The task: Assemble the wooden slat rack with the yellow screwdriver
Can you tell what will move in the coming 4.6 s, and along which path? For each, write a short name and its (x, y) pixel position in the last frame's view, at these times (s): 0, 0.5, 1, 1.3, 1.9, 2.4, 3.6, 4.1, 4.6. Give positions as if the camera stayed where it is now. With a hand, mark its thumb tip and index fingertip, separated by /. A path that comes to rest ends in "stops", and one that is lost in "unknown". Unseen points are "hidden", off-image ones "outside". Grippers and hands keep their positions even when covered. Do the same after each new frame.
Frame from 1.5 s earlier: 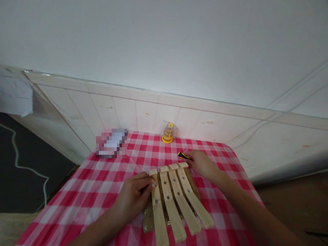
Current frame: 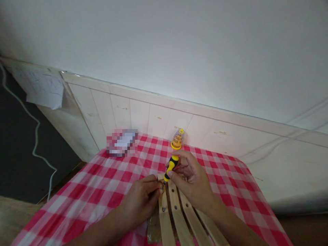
yellow and black screwdriver: (170, 169) (169, 174) stops
right hand: (170, 172)/(171, 156) (171, 177)/(167, 164) (170, 178)/(167, 164) (170, 177)/(167, 164) (169, 178)/(165, 166) (169, 177)/(168, 164) (164, 176)/(172, 172) (174, 176)/(160, 165) (168, 175)/(164, 164)

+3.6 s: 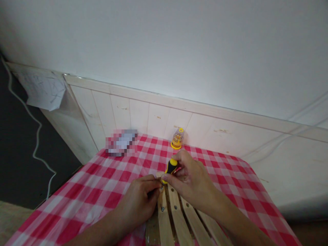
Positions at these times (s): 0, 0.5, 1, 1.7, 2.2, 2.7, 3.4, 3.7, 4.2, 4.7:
right hand: (163, 174)/(171, 168) (172, 172)/(158, 160) (166, 171)/(163, 159) (162, 175)/(163, 168) (161, 175)/(162, 168) (168, 175)/(160, 162) (166, 175)/(161, 167) (172, 173)/(164, 163) (165, 174)/(170, 168) (164, 178)/(160, 168)

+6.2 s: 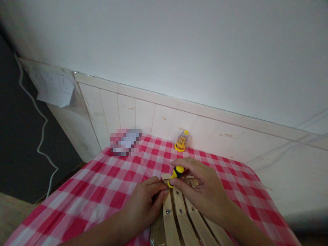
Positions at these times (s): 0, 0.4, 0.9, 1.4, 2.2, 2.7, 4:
left hand: (165, 189)/(168, 198) (165, 190)/(169, 197) (164, 189)/(170, 196) (165, 189)/(170, 196) (165, 189)/(169, 197) (165, 188)/(170, 195) (165, 186)/(171, 192)
right hand: (173, 176)/(169, 166) (172, 175)/(172, 167) (170, 176)/(168, 167) (175, 176)/(167, 163) (177, 178)/(166, 168) (177, 175)/(166, 159) (176, 181)/(173, 160)

